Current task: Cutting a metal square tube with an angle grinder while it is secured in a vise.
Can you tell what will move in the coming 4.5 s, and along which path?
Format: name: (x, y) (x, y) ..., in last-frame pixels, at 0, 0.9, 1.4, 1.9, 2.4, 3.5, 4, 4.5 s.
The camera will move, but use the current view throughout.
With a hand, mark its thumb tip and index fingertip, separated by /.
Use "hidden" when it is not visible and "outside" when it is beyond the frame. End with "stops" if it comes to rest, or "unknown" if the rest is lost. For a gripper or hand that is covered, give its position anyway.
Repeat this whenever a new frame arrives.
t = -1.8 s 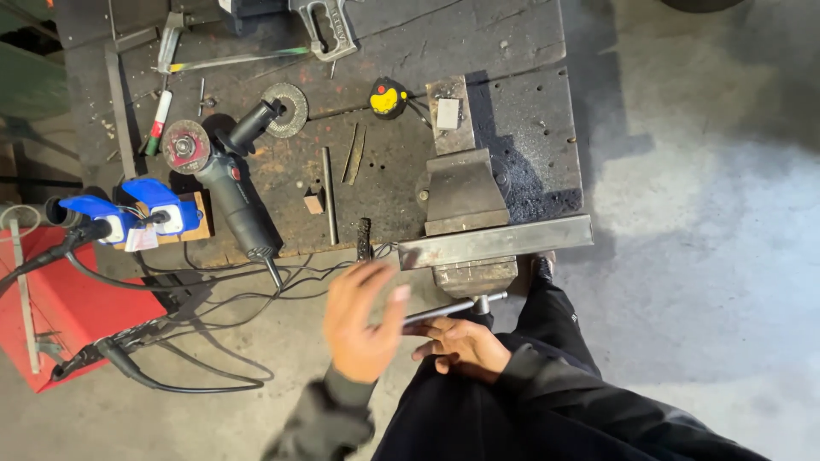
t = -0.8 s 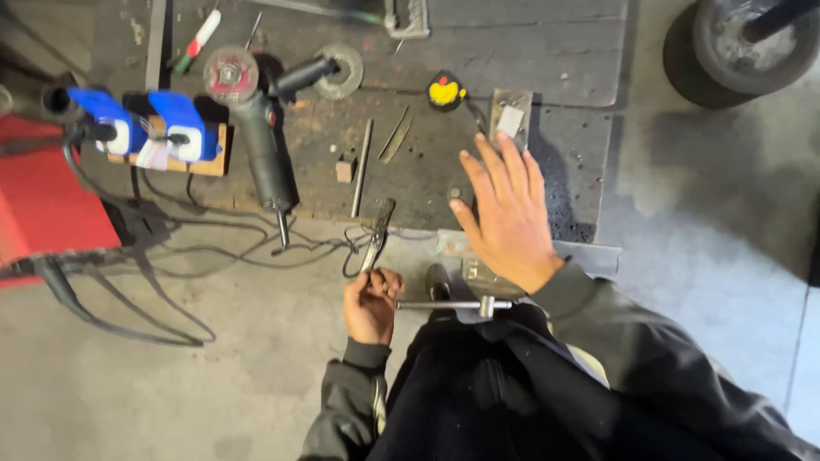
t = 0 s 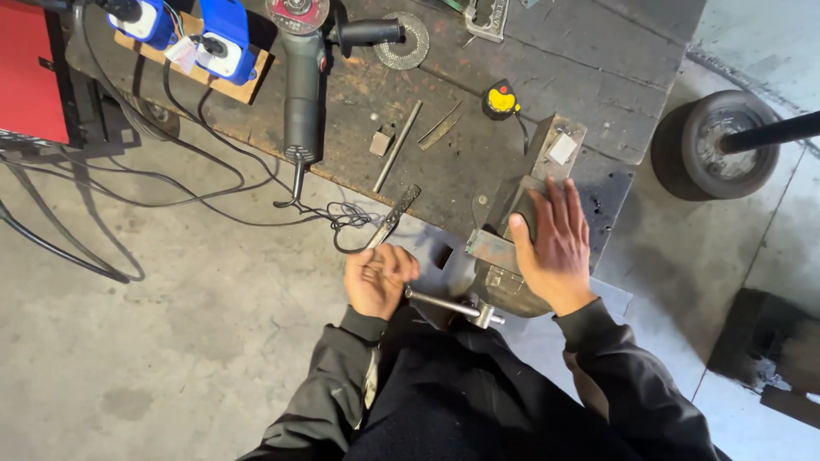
dark angle grinder with side handle: (304, 74) (322, 48) (277, 285) (638, 414) (652, 377) (711, 327) (713, 322) (639, 340)
left hand: (369, 251)/(387, 276) (353, 85)/(308, 72) (309, 304)/(329, 286) (618, 446)/(589, 397) (641, 409)/(613, 378) unknown
right hand: (509, 221)/(529, 191) (538, 328)/(533, 320) outside outside (715, 422)/(762, 437) (764, 379)/(790, 379) (758, 369)/(797, 372) (765, 361)/(789, 367)

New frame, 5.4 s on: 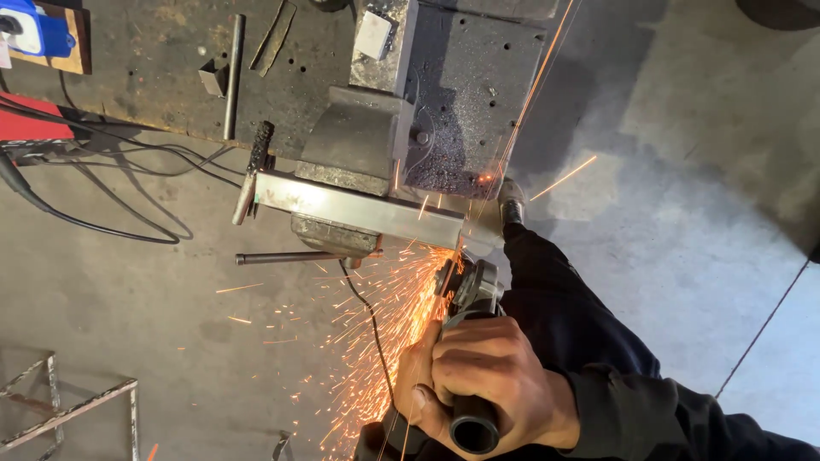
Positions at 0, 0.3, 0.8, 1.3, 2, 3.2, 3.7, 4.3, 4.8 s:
dark angle grinder with side handle: (469, 314) (465, 314) (466, 309) (467, 300) stops
left hand: (459, 371)/(454, 337) (471, 387)/(467, 384) (460, 367)/(460, 340) (456, 355)/(460, 345) (451, 337)/(455, 331) (451, 338)/(452, 334) (454, 341)/(453, 335) (456, 339)/(458, 335) (467, 348)/(454, 333)
right hand: (419, 390)/(463, 402) (417, 389)/(460, 405) (418, 379)/(460, 396) (424, 375)/(466, 390) (426, 359)/(448, 365) (435, 355)/(474, 360) (437, 349)/(471, 354) (438, 340)/(472, 347) (442, 348)/(478, 352)

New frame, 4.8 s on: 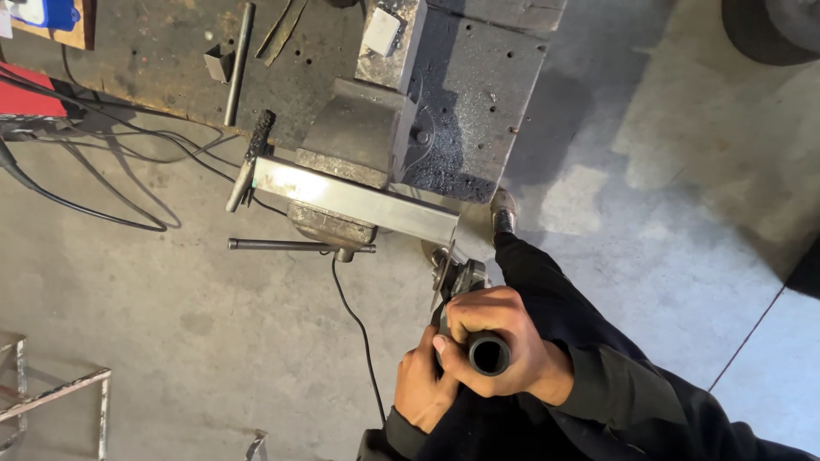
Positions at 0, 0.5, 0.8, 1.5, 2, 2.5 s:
left hand: (458, 353)/(445, 338) (459, 350)/(446, 346) (459, 353)/(447, 345) (469, 348)/(457, 338) (484, 338)/(465, 332) (488, 334)/(468, 328)
right hand: (440, 346)/(476, 351) (438, 341)/(472, 344) (435, 343)/(470, 345) (441, 342)/(474, 342) (451, 338)/(481, 336) (452, 335)/(484, 332)

